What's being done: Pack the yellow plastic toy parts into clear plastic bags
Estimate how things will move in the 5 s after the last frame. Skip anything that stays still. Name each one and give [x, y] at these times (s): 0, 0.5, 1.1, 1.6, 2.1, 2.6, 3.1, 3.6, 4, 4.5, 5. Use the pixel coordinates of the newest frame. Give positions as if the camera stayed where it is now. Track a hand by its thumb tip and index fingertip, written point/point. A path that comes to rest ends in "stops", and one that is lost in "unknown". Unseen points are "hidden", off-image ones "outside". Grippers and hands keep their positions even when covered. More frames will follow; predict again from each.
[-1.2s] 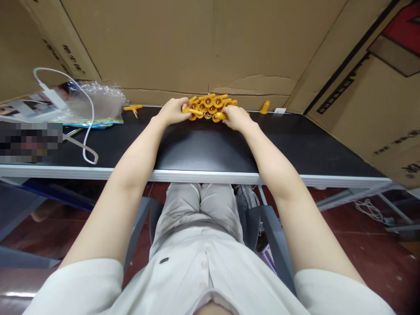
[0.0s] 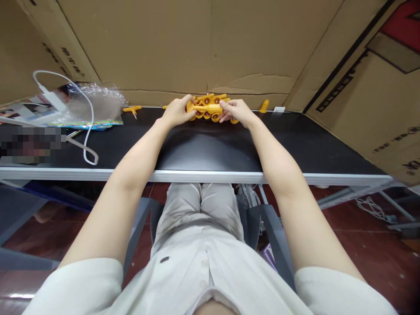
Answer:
right hand: [208, 100]/[217, 111] [215, 90]/[218, 113] [218, 89]/[217, 113] [209, 107]/[218, 106] [216, 88]/[213, 114] [211, 106]/[217, 105] [211, 97]/[220, 108] [214, 95]/[218, 110] [213, 96]/[217, 110] [215, 94]/[218, 109] [211, 109]/[217, 109]

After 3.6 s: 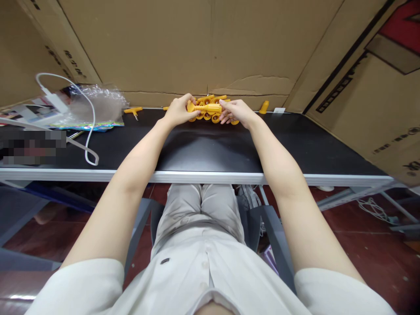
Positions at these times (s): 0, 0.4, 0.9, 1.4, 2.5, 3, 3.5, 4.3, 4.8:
yellow T-shaped corkscrew handle: [194, 108] [195, 109] [195, 109] [195, 108] [197, 109] [196, 109] [196, 81] [186, 102] [187, 102]
yellow plastic sleeve: [214, 108] [214, 110] [214, 110] [214, 109] [215, 109] [214, 109] [214, 82] hidden hidden
yellow T-shaped corkscrew handle: [133, 110] [133, 110] [133, 110] [133, 110] [133, 110] [133, 110] [133, 110] [136, 113] [143, 117]
left hand: [201, 113]/[195, 107] [201, 113]/[198, 105] [201, 114]/[198, 106] [197, 114]/[195, 106] [198, 115]/[197, 104] [199, 115]/[197, 102] [170, 107]/[160, 90] [160, 117]/[155, 113] [164, 113]/[165, 111]
right hand: [214, 97]/[218, 111] [214, 98]/[217, 111] [215, 95]/[218, 110] [211, 110]/[217, 110] [213, 100]/[219, 111] [211, 98]/[219, 109] [200, 84]/[207, 77] [186, 115]/[184, 107] [254, 85]/[254, 73]

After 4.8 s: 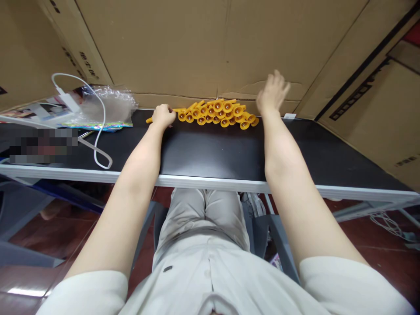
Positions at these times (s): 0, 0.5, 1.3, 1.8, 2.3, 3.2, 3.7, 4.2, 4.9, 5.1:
yellow T-shaped corkscrew handle: [152, 120] [153, 120] [163, 122] [165, 121] [179, 124] [195, 116] [203, 118] [203, 113] stops
yellow plastic sleeve: [275, 113] [275, 113] [275, 115] [288, 111] [258, 95] [221, 119] [221, 119] [225, 116] stops
left hand: [173, 116]/[173, 113] [173, 117]/[175, 114] [168, 118]/[165, 112] [174, 122]/[165, 118] [175, 128]/[179, 125] [189, 122]/[192, 117] [201, 121]/[202, 113] [200, 118]/[201, 109] stops
right hand: [266, 90]/[266, 78] [262, 119]/[269, 115] [264, 121]/[267, 118] [281, 114]/[285, 106] [250, 102]/[255, 91] [221, 128]/[221, 117] [218, 121]/[225, 116] [222, 106]/[229, 114] [228, 100]/[226, 121] [223, 115]/[228, 115]

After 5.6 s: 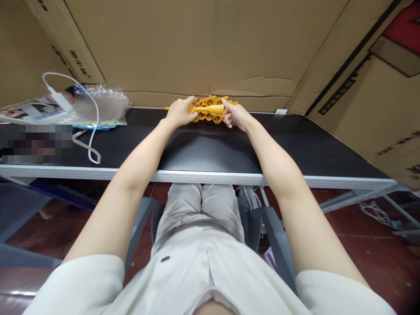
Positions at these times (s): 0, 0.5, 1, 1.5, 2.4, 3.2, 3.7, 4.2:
yellow T-shaped corkscrew handle: [196, 108] [195, 109] [197, 109] [197, 109] [197, 109] [197, 109] [220, 79] [226, 87]
yellow plastic sleeve: [215, 109] [213, 109] [215, 109] [215, 109] [215, 109] [215, 110] [240, 84] [236, 95]
left hand: [194, 114]/[195, 104] [197, 115]/[195, 102] [198, 115]/[196, 103] [198, 115]/[196, 103] [199, 116]/[197, 104] [198, 116]/[196, 105] [198, 111]/[190, 84] [186, 116]/[182, 96]
right hand: [218, 90]/[218, 113] [213, 100]/[214, 112] [216, 93]/[215, 113] [214, 106]/[219, 110] [214, 101]/[219, 109] [213, 107]/[220, 108] [232, 82]/[236, 77] [226, 97]/[228, 88]

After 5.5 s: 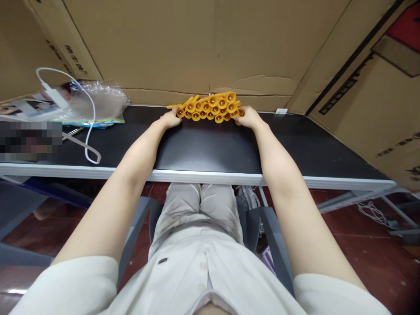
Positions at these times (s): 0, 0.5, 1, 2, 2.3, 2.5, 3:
stack of yellow plastic corkscrews: [210, 108] [219, 108] stops
clear plastic bag with colorful header: hidden hidden hidden hidden hidden [108, 99] [104, 54]
left hand: [182, 123]/[180, 109] [192, 122]/[189, 109] [153, 91]/[139, 88] [107, 105]/[86, 85] [126, 122]/[109, 103] [119, 120]/[111, 108] [112, 81]/[106, 62]
right hand: [233, 118]/[233, 113] [240, 120]/[244, 111] [241, 123]/[246, 111] [241, 124]/[247, 111] [240, 124]/[245, 110] [238, 123]/[246, 107] [236, 121]/[246, 106]

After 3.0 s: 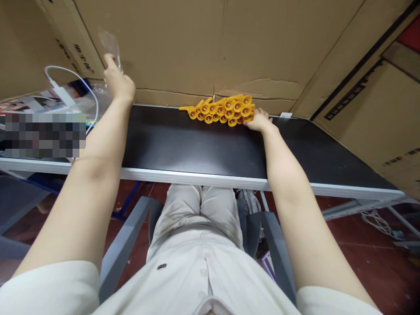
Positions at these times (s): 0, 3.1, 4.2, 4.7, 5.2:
clear plastic bag with colorful header: [112, 54] [147, 117] [154, 117] [157, 116] [160, 117]
assembled yellow corkscrew: hidden [181, 110] [185, 109] [188, 105] [190, 99]
left hand: [118, 81]/[113, 62] [157, 119]/[147, 116] [164, 120]/[158, 118] [167, 120]/[163, 119] [170, 122]/[166, 119]
right hand: [240, 124]/[250, 109] [215, 120]/[208, 110] [192, 118]/[189, 108] unknown

